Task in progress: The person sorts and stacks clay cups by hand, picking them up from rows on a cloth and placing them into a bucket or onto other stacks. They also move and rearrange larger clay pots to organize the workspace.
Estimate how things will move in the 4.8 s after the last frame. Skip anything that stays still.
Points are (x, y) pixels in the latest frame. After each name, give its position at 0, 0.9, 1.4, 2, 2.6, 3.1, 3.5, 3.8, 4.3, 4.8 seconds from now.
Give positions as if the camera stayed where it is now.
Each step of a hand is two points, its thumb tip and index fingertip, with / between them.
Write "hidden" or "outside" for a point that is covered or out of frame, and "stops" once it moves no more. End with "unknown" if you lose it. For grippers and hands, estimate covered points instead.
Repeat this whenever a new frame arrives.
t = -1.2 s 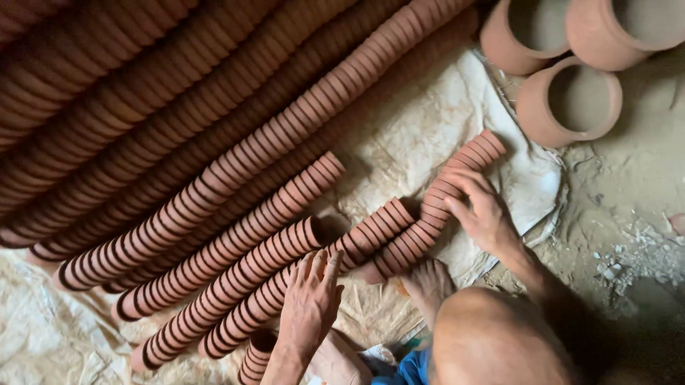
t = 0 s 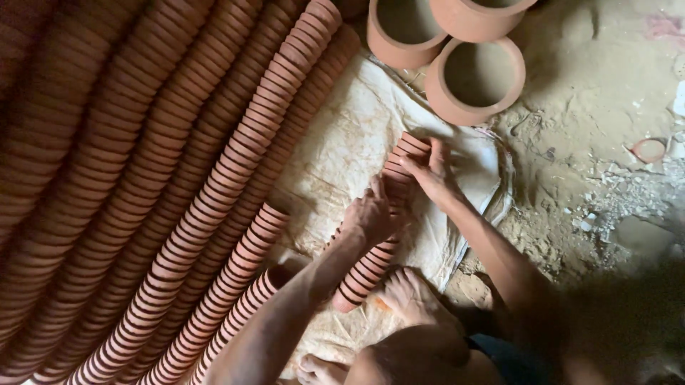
longer stack of nested clay cups: (405, 166) (426, 137) (403, 189) (328, 142) (313, 147) (305, 147) (301, 160) stops
short stack of nested clay cups: (342, 245) (342, 245) (342, 245) (342, 245) (342, 245) (342, 245) (342, 245) (350, 241) (331, 207) (352, 205)
left hand: (410, 222)/(374, 176) (407, 200)/(389, 144) (397, 213)/(385, 162) (328, 182)/(306, 143) (303, 197)/(291, 160) (296, 196)/(287, 160) (353, 258)/(349, 208) (349, 269)/(350, 216) (352, 227)/(335, 192) (359, 229)/(343, 205)
right hand: (403, 158)/(425, 137) (411, 152)/(454, 120) (400, 193)/(442, 178) (337, 141)/(379, 107) (323, 144)/(364, 124) (323, 140)/(356, 121) (365, 218)/(367, 188) (387, 266)/(397, 234) (358, 250)/(373, 197) (363, 231)/(379, 176)

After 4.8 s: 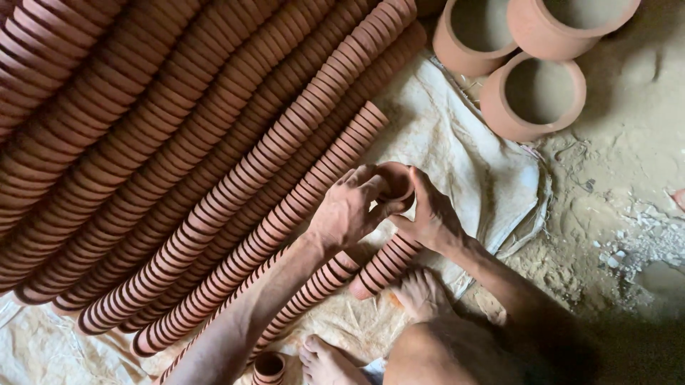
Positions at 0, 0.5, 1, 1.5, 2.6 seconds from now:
short stack of nested clay cups: (393, 186) (422, 81) (403, 80) (401, 79) (399, 90)
short stack of nested clay cups: (386, 264) (386, 264) (386, 264) (386, 264) (399, 253)
left hand: (401, 208)/(386, 183) (343, 199)/(330, 138) (321, 209)/(308, 144) (318, 205)/(309, 142) (388, 284)/(387, 247)
right hand: (389, 217)/(417, 165) (414, 89)/(440, 67) (379, 92)/(420, 81) (380, 92)/(434, 77) (426, 254)/(433, 233)

